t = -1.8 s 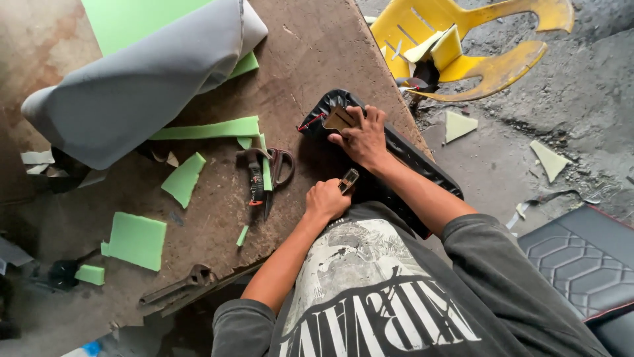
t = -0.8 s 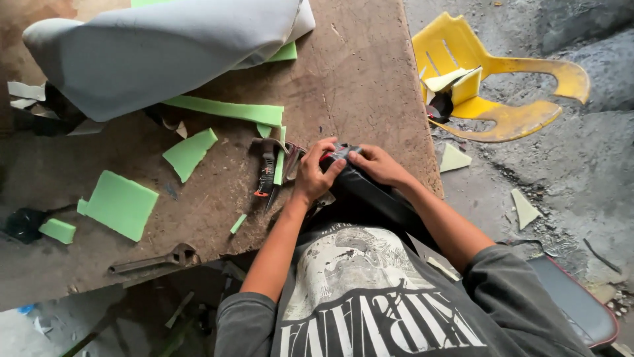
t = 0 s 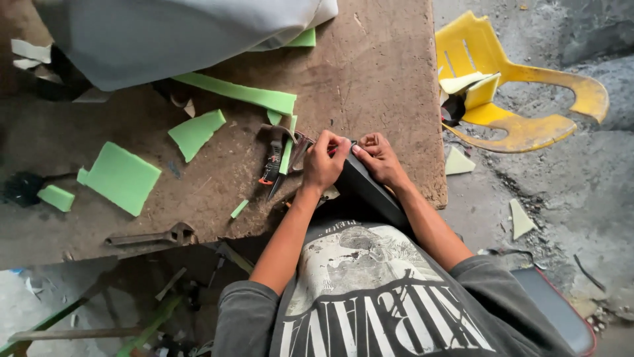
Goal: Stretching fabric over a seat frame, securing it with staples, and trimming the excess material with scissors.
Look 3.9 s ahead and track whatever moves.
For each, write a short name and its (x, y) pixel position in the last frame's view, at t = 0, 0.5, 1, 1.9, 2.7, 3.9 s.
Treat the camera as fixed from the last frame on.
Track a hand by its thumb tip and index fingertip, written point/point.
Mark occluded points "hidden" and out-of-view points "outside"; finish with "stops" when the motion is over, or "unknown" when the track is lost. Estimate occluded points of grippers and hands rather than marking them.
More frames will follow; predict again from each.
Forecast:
wooden seat frame covered in black vinyl: (369, 188) (367, 191) (413, 186) (412, 189) (407, 193) (425, 174)
staple gun with orange handle: (324, 194) (322, 193) (330, 193) (347, 179) (279, 194) (270, 206)
left hand: (343, 144)/(338, 144) (314, 210)/(313, 193) (326, 208)/(320, 200) (350, 190)/(336, 188) (288, 204)/(273, 193) (279, 219)/(259, 199)
right hand: (354, 149)/(362, 162) (348, 153)/(352, 166) (354, 143)/(368, 150) (350, 147)/(366, 151) (366, 156)/(385, 145) (471, 231)/(486, 225)

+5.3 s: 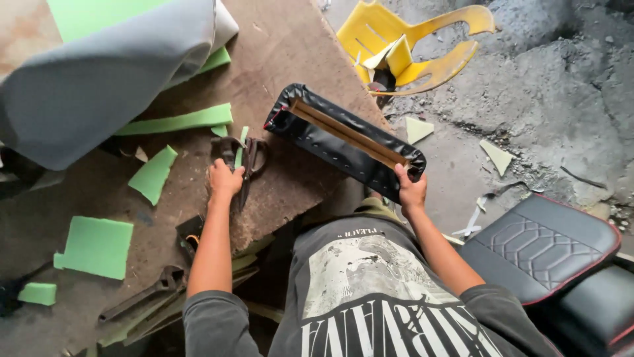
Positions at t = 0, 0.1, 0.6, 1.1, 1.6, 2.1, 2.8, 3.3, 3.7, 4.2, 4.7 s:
claw hammer with black and orange handle: (227, 159) (225, 157) (314, 177) (328, 176) (330, 180) (341, 180) (355, 191) (365, 189) (381, 204) (306, 166) (304, 155)
left hand: (241, 166)/(223, 164) (238, 160)/(222, 163) (321, 185)/(319, 191) (333, 182)/(327, 187) (338, 190)/(331, 196) (350, 188)/(339, 191) (365, 202)/(355, 201) (375, 203)/(357, 206) (383, 214)/(372, 212) (319, 172)/(312, 178) (315, 161)/(308, 169)
right hand: (395, 163)/(408, 169) (394, 165)/(408, 171) (398, 167)/(411, 175) (399, 167)/(412, 175) (398, 166)/(412, 171) (399, 164)/(413, 172) (402, 161)/(417, 170) (407, 158)/(418, 169) (424, 153)/(420, 164) stops

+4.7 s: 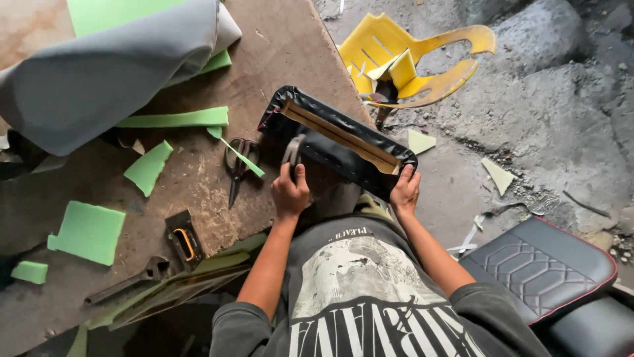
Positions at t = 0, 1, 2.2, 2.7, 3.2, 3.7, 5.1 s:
wooden seat frame covered in black vinyl: (338, 140) (338, 142) (348, 142) (335, 141) (339, 144) (341, 150) (343, 151)
claw hammer with black and orange handle: (292, 161) (276, 156) (228, 170) (192, 179) stops
large dark scissors: (238, 171) (238, 171) (238, 171) (242, 161) (235, 204) (245, 219) (250, 174)
thin green foam strip: (244, 159) (244, 159) (244, 159) (250, 159) (284, 202) stops
left hand: (301, 167)/(295, 175) (283, 160)/(281, 164) (226, 172)/(215, 176) (251, 165)/(236, 157) (255, 201)/(246, 204) (253, 231)/(241, 233) (244, 171)/(246, 167)
right hand: (411, 168)/(405, 178) (411, 164)/(408, 172) (411, 159)/(411, 167) (317, 143)/(328, 122) (317, 169)/(295, 146) (274, 172)/(262, 150) (268, 173)/(267, 171)

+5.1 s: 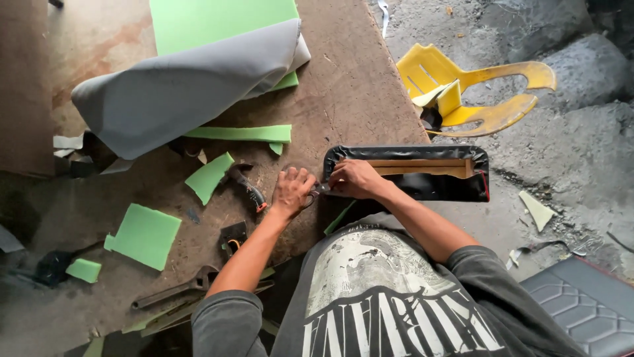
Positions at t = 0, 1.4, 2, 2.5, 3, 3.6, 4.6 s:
wooden seat frame covered in black vinyl: (407, 174) (410, 172) (414, 172) (412, 170) (407, 170) (403, 174) (388, 179)
large dark scissors: (311, 188) (344, 188) (382, 181) (428, 180) (409, 209) (431, 268) (501, 247)
left hand: (305, 185)/(307, 181) (350, 191)/(350, 181) (399, 185)/(397, 180) (429, 179)/(429, 180) (410, 233)/(397, 214) (449, 275)/(431, 265) (537, 259)/(519, 237)
right hand: (334, 189)/(332, 187) (350, 200)/(347, 198) (366, 210)/(361, 207) (389, 228)/(386, 226) (497, 162)/(504, 131) (474, 205)/(481, 178) (460, 220)/(450, 208)

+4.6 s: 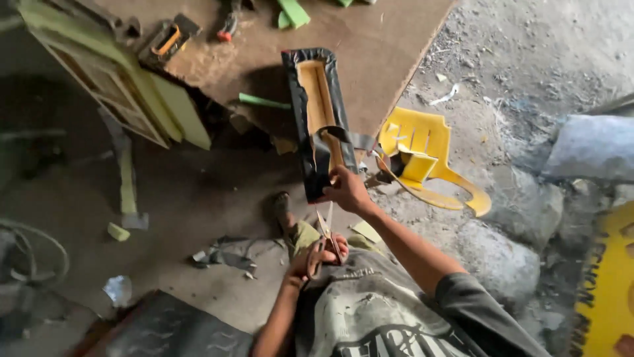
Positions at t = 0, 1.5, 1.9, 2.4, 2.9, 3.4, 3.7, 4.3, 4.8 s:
wooden seat frame covered in black vinyl: (320, 124) (322, 123) (319, 126) (320, 119) (328, 127) (330, 133) (338, 133) (345, 131) (343, 128)
large dark scissors: (326, 236) (315, 197) (263, 176) (249, 114) (266, 84) (282, 81) (284, 84) (292, 117) (270, 144)
left hand: (335, 262)/(344, 245) (335, 215)/(331, 216) (281, 184)/(280, 184) (242, 131)/(239, 109) (249, 86)/(265, 68) (279, 74)/(284, 66) (285, 72)/(283, 71) (289, 122)/(289, 114) (279, 163)/(268, 154)
right hand: (326, 195)/(330, 181) (330, 188)/(337, 173) (351, 172)/(359, 154) (297, 165)/(309, 129) (303, 125)/(313, 111) (298, 106)/(304, 109) (303, 109)/(308, 112) (308, 121)/(311, 120) (316, 117)/(319, 113)

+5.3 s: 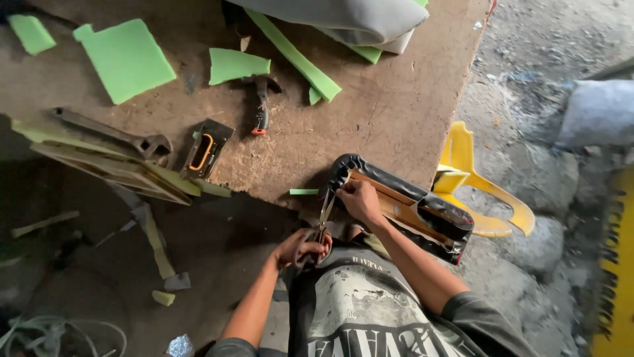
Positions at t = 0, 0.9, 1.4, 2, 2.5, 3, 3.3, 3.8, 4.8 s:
wooden seat frame covered in black vinyl: (398, 208) (382, 197) (384, 200) (385, 208) (390, 204) (397, 212) (400, 216) (407, 216) (410, 215)
large dark scissors: (320, 228) (320, 212) (310, 215) (304, 216) (294, 214) (279, 197) (303, 198) (301, 195) (307, 193)
left hand: (327, 252)/(331, 246) (327, 225)/(329, 230) (314, 236)/(318, 237) (301, 233)/(305, 241) (283, 229)/(286, 218) (267, 200)/(273, 184) (291, 202)/(297, 188) (293, 192)/(297, 182) (298, 185)/(302, 182)
right hand: (338, 193)/(341, 191) (334, 192)/(339, 195) (329, 210)/(333, 215) (317, 236)/(323, 240) (325, 227)/(325, 226) (317, 218)/(320, 218) (309, 226)/(314, 224) (317, 227)/(320, 223) (315, 232)/(318, 229)

